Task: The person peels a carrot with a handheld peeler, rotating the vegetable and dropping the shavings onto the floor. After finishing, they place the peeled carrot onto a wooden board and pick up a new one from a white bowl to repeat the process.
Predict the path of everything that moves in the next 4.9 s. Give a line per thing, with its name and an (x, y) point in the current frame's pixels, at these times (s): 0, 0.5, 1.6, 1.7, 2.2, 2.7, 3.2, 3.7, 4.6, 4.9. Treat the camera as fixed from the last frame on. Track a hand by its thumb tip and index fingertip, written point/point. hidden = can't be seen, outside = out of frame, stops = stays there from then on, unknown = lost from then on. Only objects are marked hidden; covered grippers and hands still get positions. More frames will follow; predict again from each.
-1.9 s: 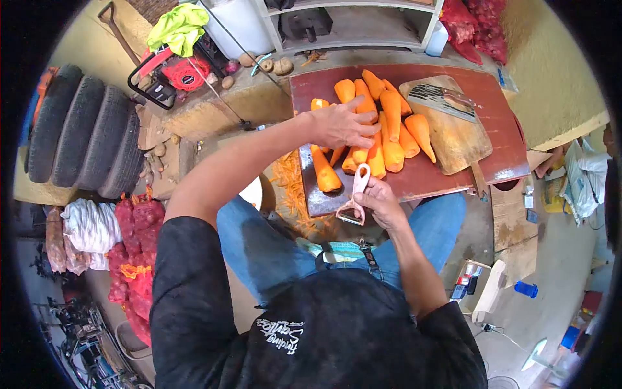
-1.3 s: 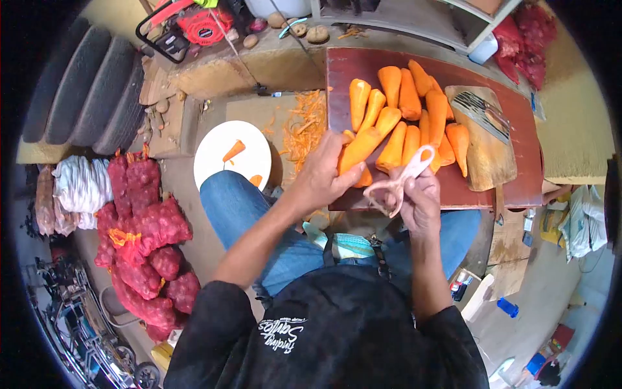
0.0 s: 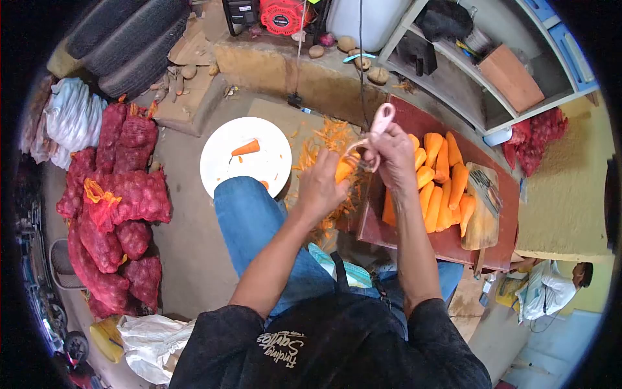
pink handheld peeler: (372, 138) (383, 140) (384, 143) (376, 143) (378, 143) (390, 141) (395, 148) (408, 164) (407, 164) (437, 210)
orange carrot: (345, 167) (346, 170) (339, 183) (339, 184) (342, 189) (349, 186) (341, 184) (334, 173) (351, 197) (373, 192)
left hand: (342, 180)/(338, 160) (342, 181)/(342, 166) (334, 194)/(363, 180) (335, 197)/(363, 186) (345, 193)/(363, 184) (354, 197)/(356, 190) (349, 195)/(357, 184) (353, 165)/(343, 152) (373, 194)/(372, 182) (395, 193)/(392, 167)
right hand: (373, 135)/(376, 129) (386, 130)/(385, 129) (390, 138)/(387, 133) (383, 140)/(381, 135) (381, 140)/(383, 138) (393, 139)/(395, 138) (395, 146)/(398, 141) (412, 161)/(414, 155) (407, 161)/(409, 158) (437, 209)/(441, 199)

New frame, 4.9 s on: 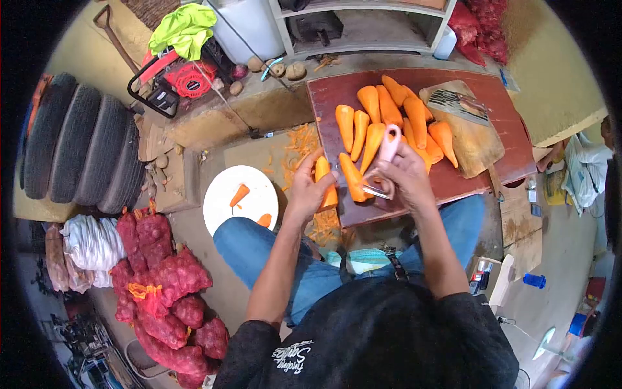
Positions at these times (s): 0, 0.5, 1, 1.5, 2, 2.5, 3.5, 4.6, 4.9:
pink handheld peeler: (383, 165) (430, 186) (417, 193) (357, 210) (313, 196) (301, 190) (294, 175) (289, 169) (310, 117)
orange carrot: (325, 181) (373, 144) (372, 153) stops
orange carrot: (239, 195) (239, 195) (239, 195) (239, 195) (237, 197) (239, 195) (291, 176) (286, 172) (289, 177)
left hand: (337, 173)/(326, 150) (383, 157)/(381, 137) (331, 161)/(328, 144) (226, 205)/(225, 199) (234, 189)/(240, 195) (233, 192)/(238, 194) (273, 168)/(292, 169) (267, 165)/(285, 166) (267, 171)/(285, 171)
right hand: (380, 164)/(383, 151) (434, 182)/(431, 175) (418, 192)/(414, 183) (352, 219)/(355, 206) (311, 200)/(315, 187) (299, 193)/(303, 180) (295, 170)/(292, 162) (289, 165)/(286, 154) (310, 111)/(312, 111)

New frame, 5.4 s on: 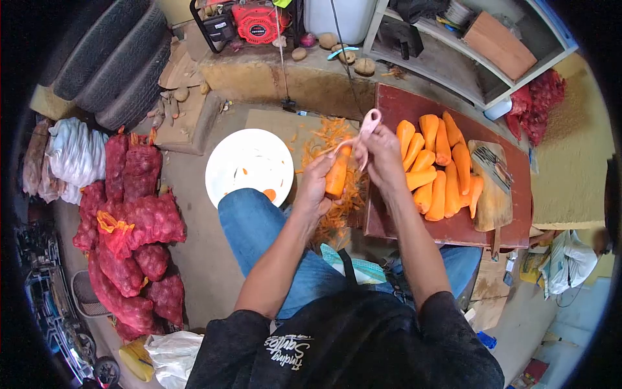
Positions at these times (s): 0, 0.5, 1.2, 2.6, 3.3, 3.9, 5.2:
pink handheld peeler: (361, 138) (363, 140) (361, 169) (374, 141) (344, 162) (352, 157) (369, 135)
right hand: (363, 133)/(365, 128) (365, 134)/(368, 130) (364, 166)/(365, 158) (374, 137)/(378, 130) (346, 156)/(345, 146) (356, 151)/(355, 143) (370, 133)/(374, 126)

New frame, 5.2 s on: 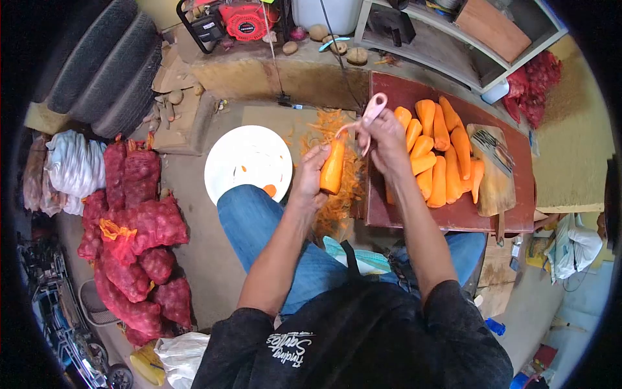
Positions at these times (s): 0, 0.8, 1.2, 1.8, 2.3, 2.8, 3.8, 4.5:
pink handheld peeler: (363, 123) (349, 155) (378, 110) (382, 105) (355, 111) (359, 138) (378, 109) (380, 109)
right hand: (364, 120)/(369, 113) (352, 152)/(351, 139) (377, 106)/(383, 103) (380, 105)/(386, 100) (359, 106)/(363, 99) (357, 141)/(362, 125) (375, 108)/(380, 101) (374, 114)/(381, 103)

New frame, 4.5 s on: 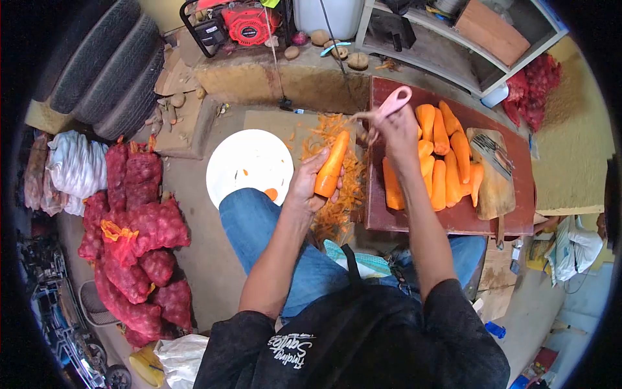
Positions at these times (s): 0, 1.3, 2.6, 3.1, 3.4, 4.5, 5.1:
pink handheld peeler: (380, 114) (376, 156) (370, 131) (378, 114) (382, 113) (370, 129) (361, 147)
left hand: (323, 150)/(340, 153) (327, 169)/(344, 150) (311, 158)/(332, 154) (326, 160)/(337, 157) (319, 150)/(332, 147) (318, 144)/(333, 151) (318, 145)/(336, 151)
right hand: (374, 119)/(382, 108) (377, 158)/(381, 145) (367, 133)/(373, 117) (376, 113)/(383, 108) (380, 116)/(387, 108) (368, 131)/(371, 122) (364, 144)/(369, 135)

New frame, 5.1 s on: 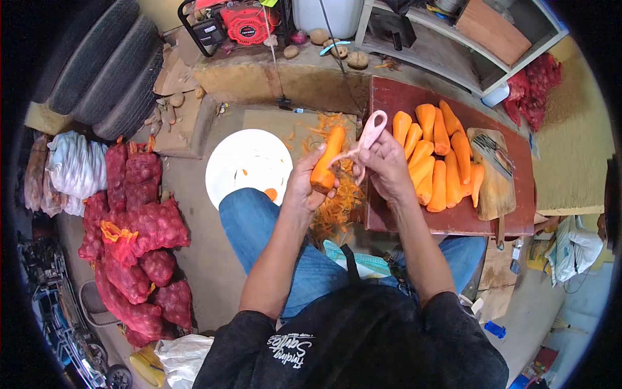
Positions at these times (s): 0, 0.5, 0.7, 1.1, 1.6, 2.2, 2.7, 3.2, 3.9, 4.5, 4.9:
pink handheld peeler: (361, 148) (368, 172) (356, 176) (362, 124) (358, 129) (362, 147) (360, 128) (355, 144) (361, 140) (389, 115) (369, 128)
orange carrot: (328, 159) (326, 150) (321, 148) (323, 142) (325, 160) (332, 150) (334, 148) (331, 155) (339, 159) (331, 175) (332, 175)
left hand: (317, 145)/(335, 152) (322, 144)/(327, 141) (317, 148)/(319, 133) (322, 158)/(321, 129) (318, 156)/(321, 137) (349, 175)/(326, 121) (349, 178)/(332, 121) (348, 175)/(335, 129) (350, 174)/(339, 132) (346, 182)/(342, 142) (343, 176)/(345, 143)
right hand: (364, 145)/(369, 136) (377, 167)/(368, 161) (368, 166)/(358, 163) (373, 119)/(367, 115) (362, 127)/(361, 120) (363, 146)/(363, 136) (368, 123)/(362, 113) (359, 144)/(359, 132) (363, 144)/(363, 122) (388, 119)/(387, 111) (375, 132)/(376, 125)

